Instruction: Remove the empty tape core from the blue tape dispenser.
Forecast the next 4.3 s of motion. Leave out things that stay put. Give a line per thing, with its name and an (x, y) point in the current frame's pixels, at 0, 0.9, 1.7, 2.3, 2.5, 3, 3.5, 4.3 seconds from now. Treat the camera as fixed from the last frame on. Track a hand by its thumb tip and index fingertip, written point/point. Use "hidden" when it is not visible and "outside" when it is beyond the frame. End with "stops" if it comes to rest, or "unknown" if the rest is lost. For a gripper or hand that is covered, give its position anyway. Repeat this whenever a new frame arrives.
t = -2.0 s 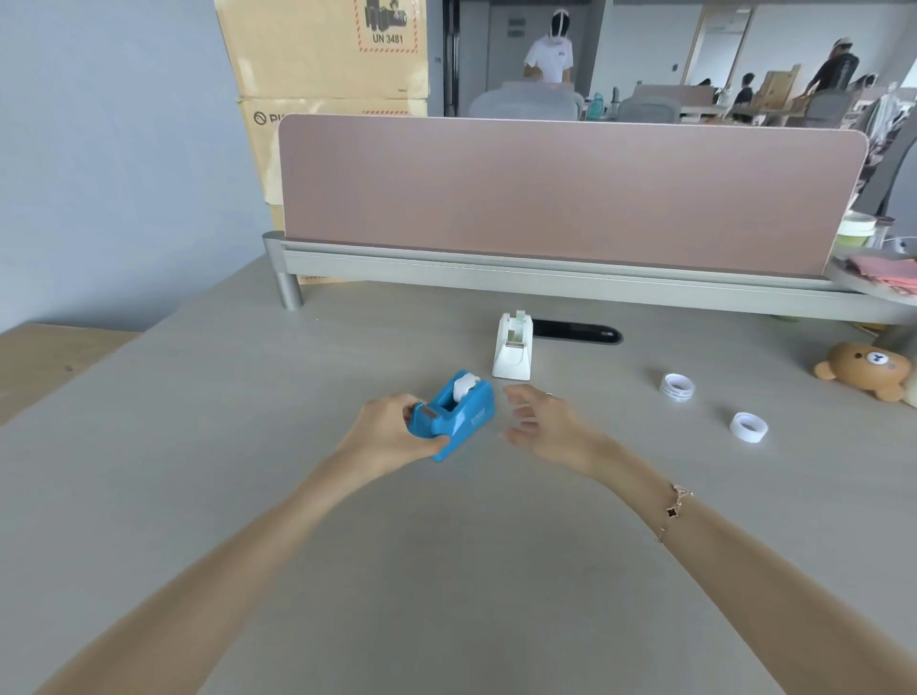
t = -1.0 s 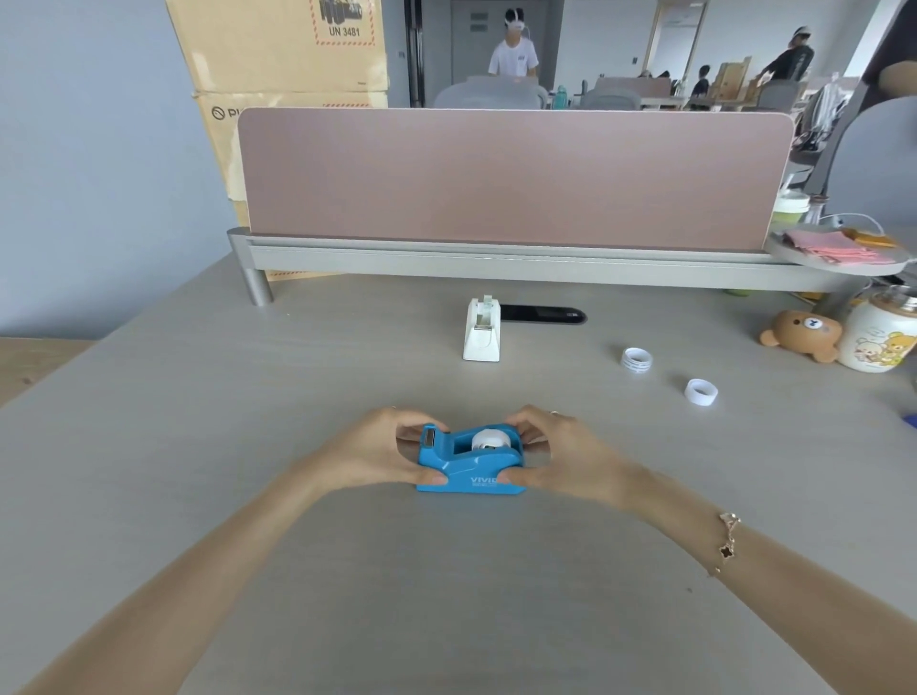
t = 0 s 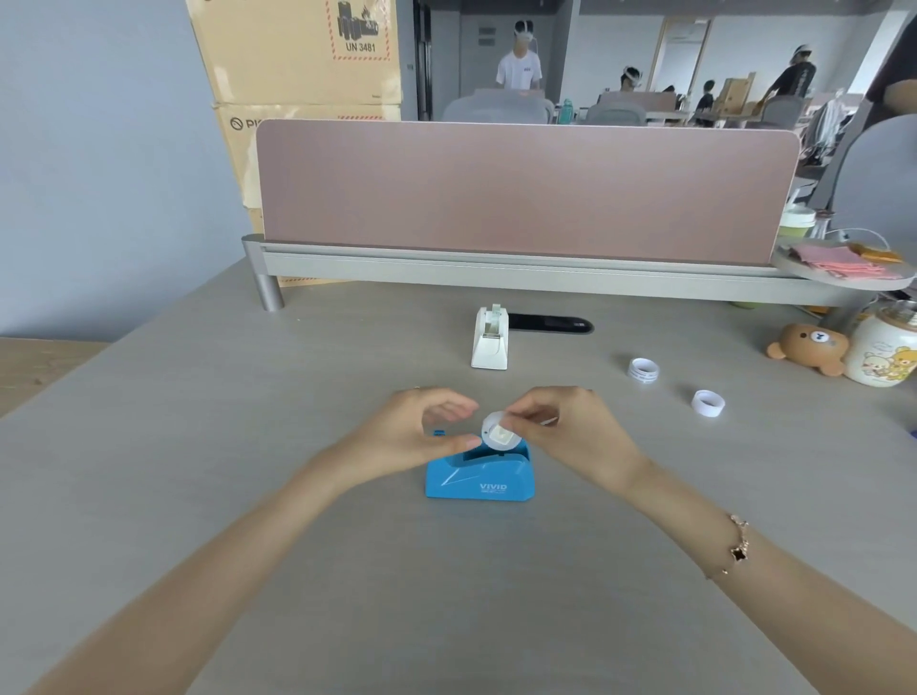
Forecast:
empty white tape core: (500, 431) (493, 440) (500, 418) (502, 415) (502, 415) (539, 426) (597, 454) (694, 416)
small white plastic spindle: (500, 433) (494, 442) (497, 421) (493, 415) (486, 419) (490, 487) (533, 507) (520, 531)
left hand: (478, 442)/(479, 409) (488, 445)/(488, 429) (487, 423)/(488, 388) (488, 432)/(487, 409) (480, 434)/(480, 415) (490, 493)/(495, 477) (534, 514)/(540, 503) (530, 537)/(526, 527)
right hand: (505, 419)/(503, 423) (500, 431)/(502, 434) (507, 408)/(504, 415) (505, 406)/(504, 412) (507, 405)/(505, 412) (550, 416)/(548, 420) (609, 443)/(603, 450) (705, 403)/(707, 409)

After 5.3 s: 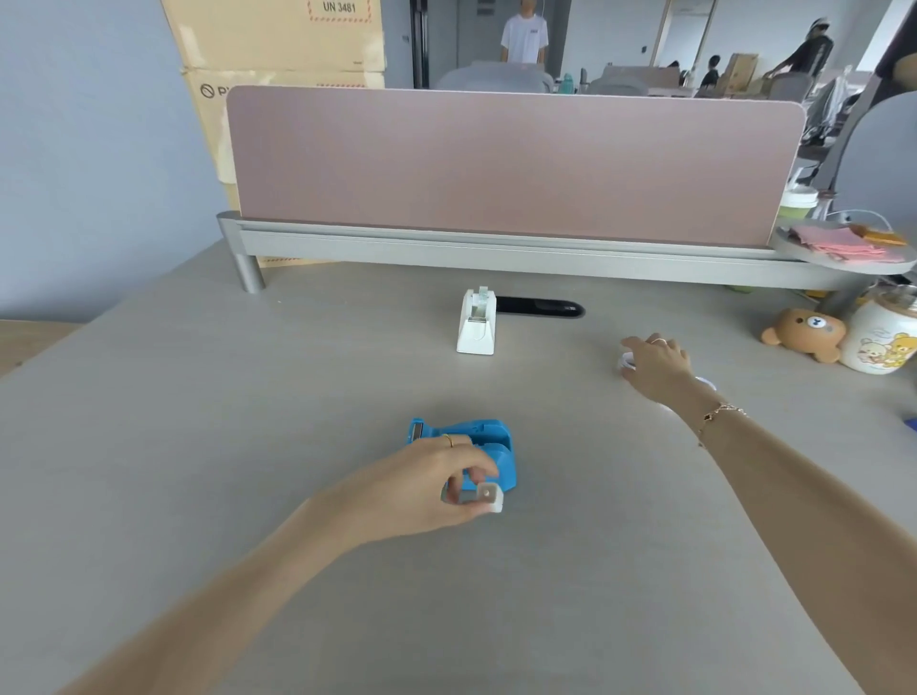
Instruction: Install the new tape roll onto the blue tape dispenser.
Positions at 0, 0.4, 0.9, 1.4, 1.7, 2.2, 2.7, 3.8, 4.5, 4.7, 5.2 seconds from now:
small white plastic spindle: (490, 497) (491, 408) (486, 435) (473, 434) (482, 432) (484, 446) (488, 450) (488, 468) (487, 451) (486, 452) (481, 470)
clear tape roll with printed core: (628, 360) (571, 340) (504, 434) (482, 432) (484, 433) (484, 436) (488, 442) (485, 469) (484, 452) (484, 453) (477, 475)
left hand: (500, 500)/(497, 487) (484, 422)/(492, 399) (485, 447)/(486, 423) (477, 442)/(477, 422) (477, 445)/(472, 415) (481, 455)/(473, 419) (475, 451)/(484, 415) (460, 436)/(456, 440) (452, 438)/(483, 397) (451, 440)/(485, 422) (458, 443)/(456, 448)
right hand: (627, 364)/(627, 345) (580, 322)/(561, 324) (514, 408)/(481, 421) (479, 435)/(468, 432) (482, 433)/(475, 430) (489, 451)/(492, 428) (494, 454)/(493, 435) (493, 465)/(490, 452) (491, 445)/(481, 447) (490, 445)/(481, 446) (482, 462)/(471, 464)

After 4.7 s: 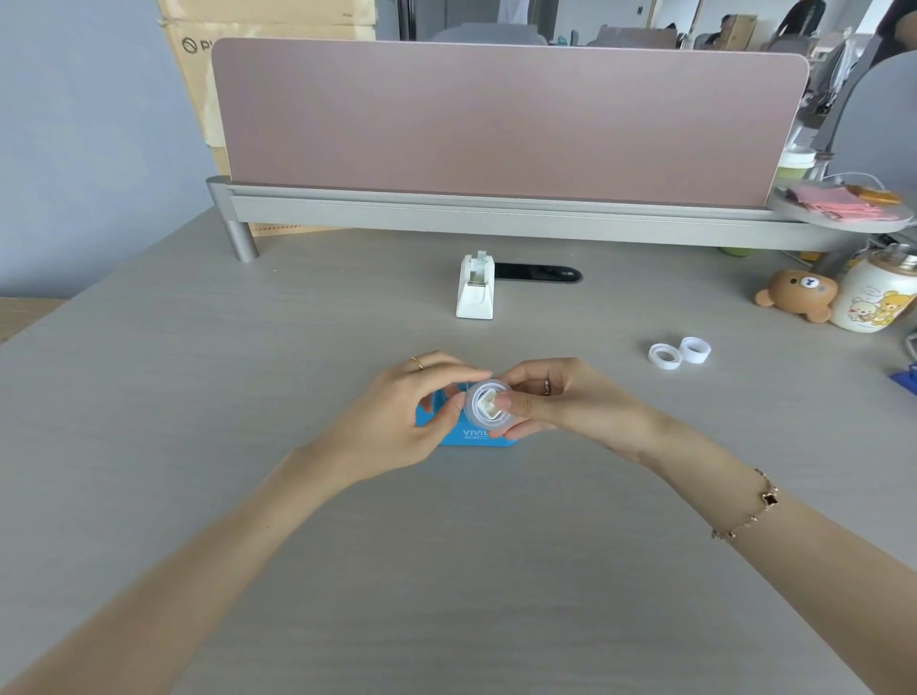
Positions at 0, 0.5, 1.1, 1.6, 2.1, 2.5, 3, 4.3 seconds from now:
small white plastic spindle: (491, 406) (487, 423) (495, 410) (500, 407) (490, 404) (481, 382) hidden hidden
clear tape roll with printed core: (490, 404) (485, 424) (492, 411) (499, 410) (491, 392) (479, 366) (485, 381) (501, 372)
left hand: (456, 394)/(490, 377) (465, 395)/(462, 403) (449, 396)/(451, 398) (467, 404)/(476, 398) (463, 377)/(457, 399) (450, 367)/(453, 392) (453, 369)/(456, 398) (431, 343)/(425, 378)
right hand: (495, 398)/(486, 401) (488, 415)/(476, 418) (499, 402)/(478, 411) (505, 400)/(482, 413) (500, 372)/(479, 399) (481, 400)/(471, 377) (474, 393)/(482, 373) (495, 384)/(504, 372)

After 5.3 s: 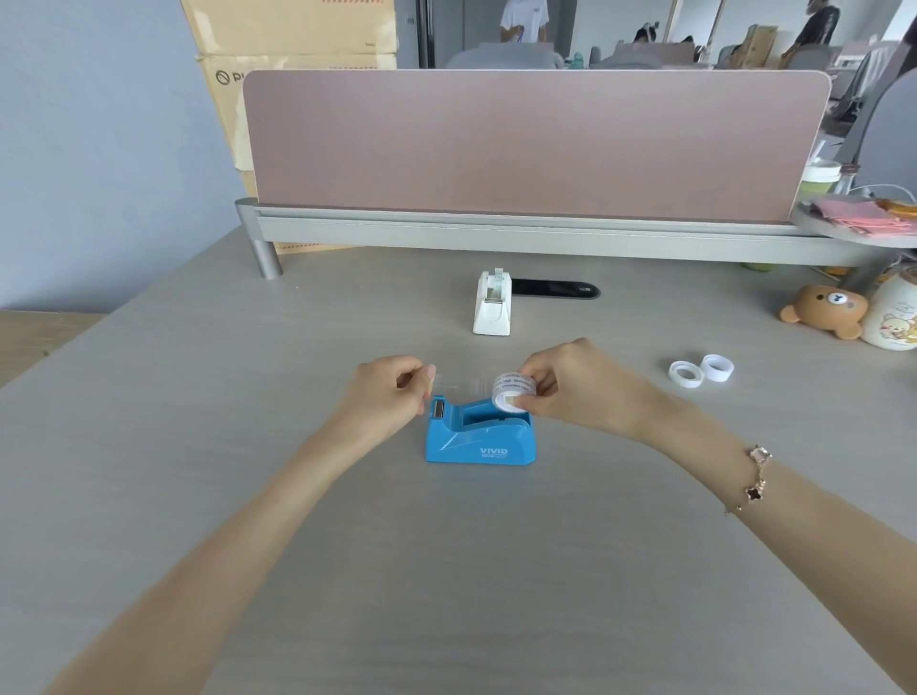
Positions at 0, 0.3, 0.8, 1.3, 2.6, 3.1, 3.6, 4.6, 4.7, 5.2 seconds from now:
blue tape dispenser: (480, 436) (480, 436) (480, 436) (480, 436) (480, 436) (480, 436) (480, 436) (476, 429) (470, 428) (453, 403)
clear tape roll with printed core: (513, 393) (512, 396) (507, 397) (501, 404) (492, 412) (493, 411) (493, 410) (485, 398) (477, 395) (456, 371)
left hand: (426, 364)/(418, 399) (420, 363)/(412, 396) (413, 368)/(407, 401) (414, 385)/(410, 416) (418, 371)/(419, 403) (413, 391)/(409, 426) (423, 405)/(405, 433) (454, 466)/(436, 425) (463, 475)/(445, 424) (436, 441)/(443, 406)
right hand: (512, 397)/(519, 394) (512, 396)/(543, 397) (507, 405)/(518, 402) (511, 407)/(508, 395) (499, 410)/(486, 403) (505, 408)/(490, 402) (503, 406)/(491, 400) (521, 421)/(525, 397) (519, 411)/(511, 393) (462, 439)/(465, 408)

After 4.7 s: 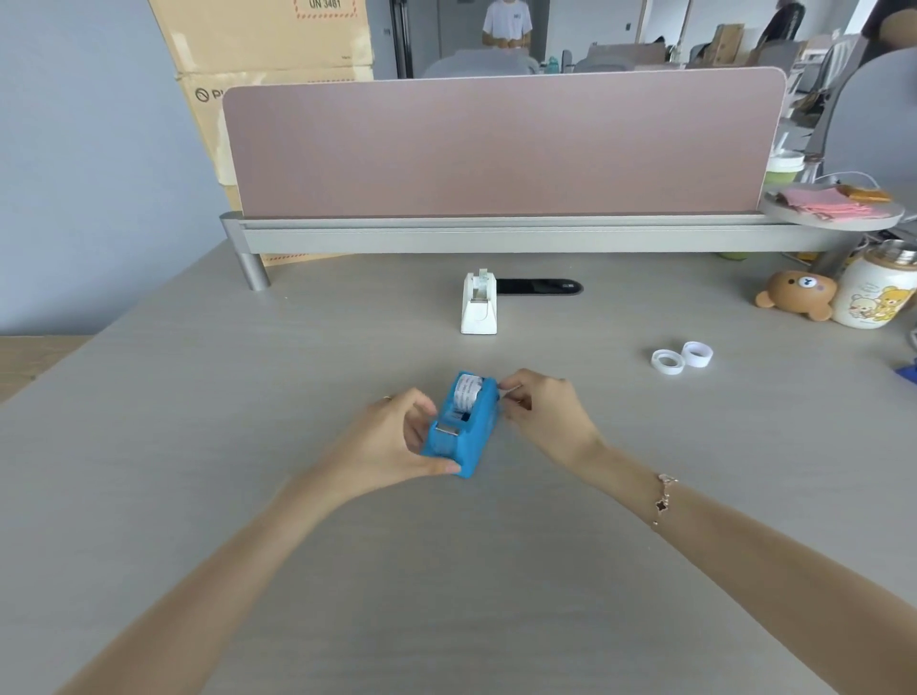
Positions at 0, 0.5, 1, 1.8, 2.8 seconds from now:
blue tape dispenser: (461, 424) (444, 401) (424, 319) (439, 300) (443, 301)
clear tape roll with printed core: (467, 393) (445, 371) (425, 300) (439, 281) (443, 282)
left hand: (456, 470)/(437, 422) (429, 439)/(435, 405) (415, 352)/(419, 328) (433, 330)/(436, 307) (434, 335)/(430, 305)
right hand: (508, 406)/(500, 389) (455, 435)/(455, 406) (441, 339)/(450, 338) (480, 324)/(518, 281) (483, 331)/(494, 315)

